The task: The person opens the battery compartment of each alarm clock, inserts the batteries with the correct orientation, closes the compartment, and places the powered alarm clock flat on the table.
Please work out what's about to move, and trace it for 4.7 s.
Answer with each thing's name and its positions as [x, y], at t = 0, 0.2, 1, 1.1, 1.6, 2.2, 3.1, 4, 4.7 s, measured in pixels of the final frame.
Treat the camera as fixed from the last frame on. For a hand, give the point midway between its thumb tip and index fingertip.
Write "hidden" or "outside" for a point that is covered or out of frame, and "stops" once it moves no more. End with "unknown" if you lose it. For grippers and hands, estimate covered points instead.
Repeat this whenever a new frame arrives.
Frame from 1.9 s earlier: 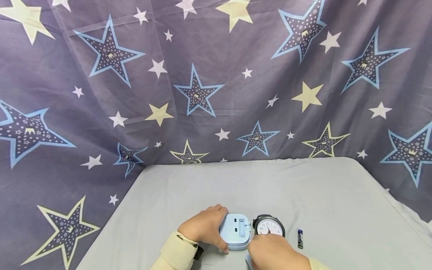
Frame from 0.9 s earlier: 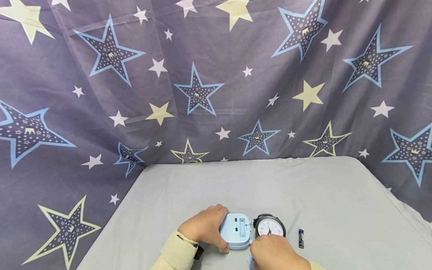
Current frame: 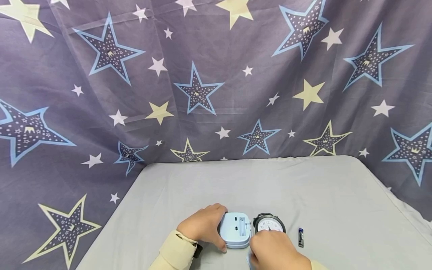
white battery: hidden hidden hidden hidden [205, 223] [206, 223] [213, 206] [221, 207] [224, 205]
left hand: [221, 230] [217, 229] [207, 227] [206, 228] [202, 227] [201, 221] [209, 205] [216, 208] [221, 207]
right hand: [251, 256] [250, 252] [248, 244] [246, 242] [246, 241] [245, 245] stops

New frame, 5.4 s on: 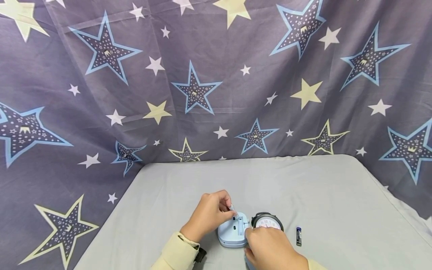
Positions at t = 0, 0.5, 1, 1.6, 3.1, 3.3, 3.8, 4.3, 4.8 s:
white battery: [229, 209] [236, 214] [238, 218] [240, 221] [240, 219] [240, 219] [240, 223] stops
left hand: [227, 209] [231, 209] [233, 211] [235, 214] [236, 213] [236, 212] [236, 214] [236, 214] [234, 227]

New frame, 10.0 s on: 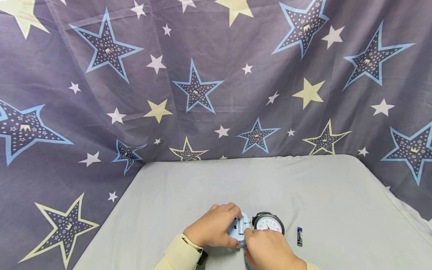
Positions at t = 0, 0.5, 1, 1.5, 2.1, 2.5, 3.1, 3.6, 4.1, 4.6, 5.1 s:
left hand: [235, 230] [235, 230] [235, 230] [235, 230] [235, 228] [236, 225] [237, 221] stops
right hand: [243, 244] [243, 245] [243, 245] [243, 244] [243, 245] [242, 248] [246, 261] [249, 260] [247, 257] [248, 259] [244, 251]

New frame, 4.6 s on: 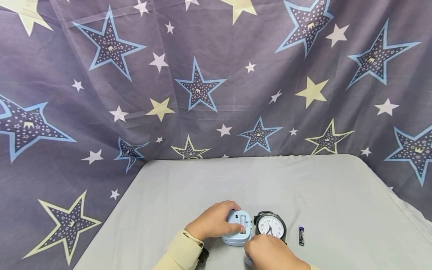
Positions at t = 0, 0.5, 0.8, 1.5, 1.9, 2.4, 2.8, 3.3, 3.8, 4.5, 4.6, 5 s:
light blue battery cover: [248, 260] [248, 254] [247, 243] [251, 233] [248, 227] [247, 224] [246, 224] stops
left hand: [237, 219] [237, 218] [235, 225] [234, 228] stops
right hand: [250, 258] [246, 250] [247, 242] [248, 221] [248, 216] [247, 212] [248, 212] [246, 212] stops

